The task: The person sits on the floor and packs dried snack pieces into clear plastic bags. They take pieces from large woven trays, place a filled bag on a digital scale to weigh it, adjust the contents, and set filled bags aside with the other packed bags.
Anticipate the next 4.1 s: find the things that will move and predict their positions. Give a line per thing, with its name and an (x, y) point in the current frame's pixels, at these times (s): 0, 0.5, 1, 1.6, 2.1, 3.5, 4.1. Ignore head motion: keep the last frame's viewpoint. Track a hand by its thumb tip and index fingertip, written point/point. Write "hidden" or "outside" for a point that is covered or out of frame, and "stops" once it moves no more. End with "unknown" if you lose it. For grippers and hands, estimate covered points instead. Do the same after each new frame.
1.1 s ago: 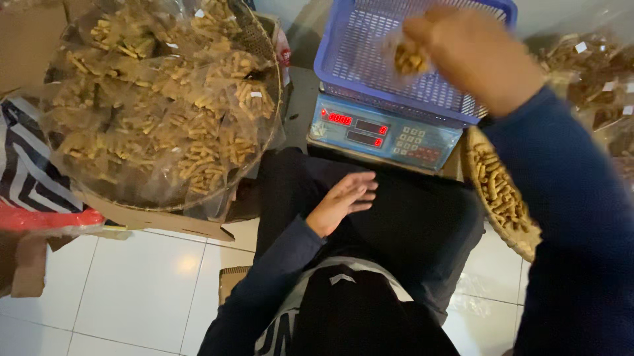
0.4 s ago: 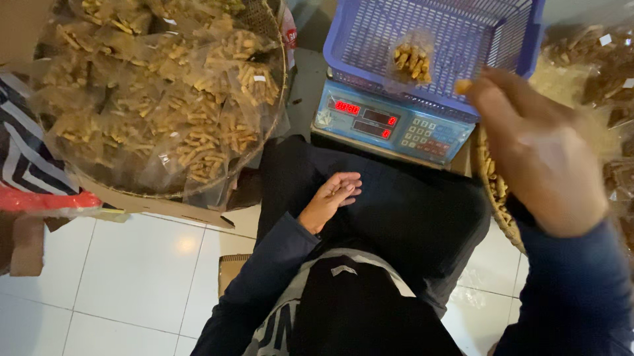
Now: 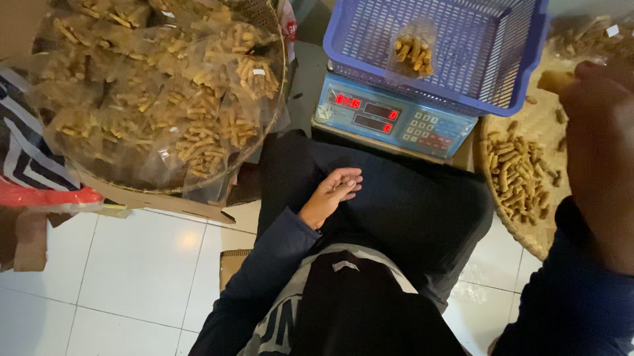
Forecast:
clear bag of snack sticks: (413, 52) (413, 52) (413, 52) (415, 39) (332, 26) (180, 171) (174, 173)
left hand: (351, 182)/(359, 174) (349, 178)/(357, 168) (293, 157)/(292, 144) (167, 187)/(151, 174) (152, 144)/(150, 141) (145, 144)/(149, 130) (128, 166)/(114, 158)
right hand: (567, 97)/(569, 90) (593, 146)/(598, 140) (488, 127)/(517, 98) (435, 61)/(437, 61) (389, 68)/(381, 48) (172, 195)/(169, 195) (171, 205)/(168, 202)

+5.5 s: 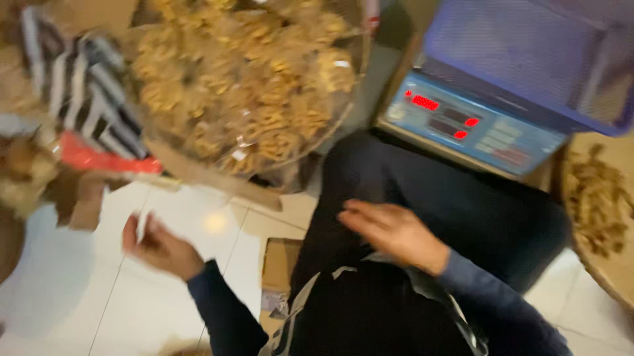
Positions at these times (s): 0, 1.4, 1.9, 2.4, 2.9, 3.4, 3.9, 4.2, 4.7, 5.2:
clear bag of snack sticks: hidden hidden hidden outside (564, 80) stops
left hand: (156, 220)/(134, 216) (408, 148)/(412, 140) (414, 148)/(419, 142) (411, 156)/(416, 149) (400, 158)/(403, 152) (404, 160)/(408, 154) (406, 160)/(409, 155) (403, 160)/(406, 155) (402, 161)/(405, 155) (199, 212)/(178, 212)

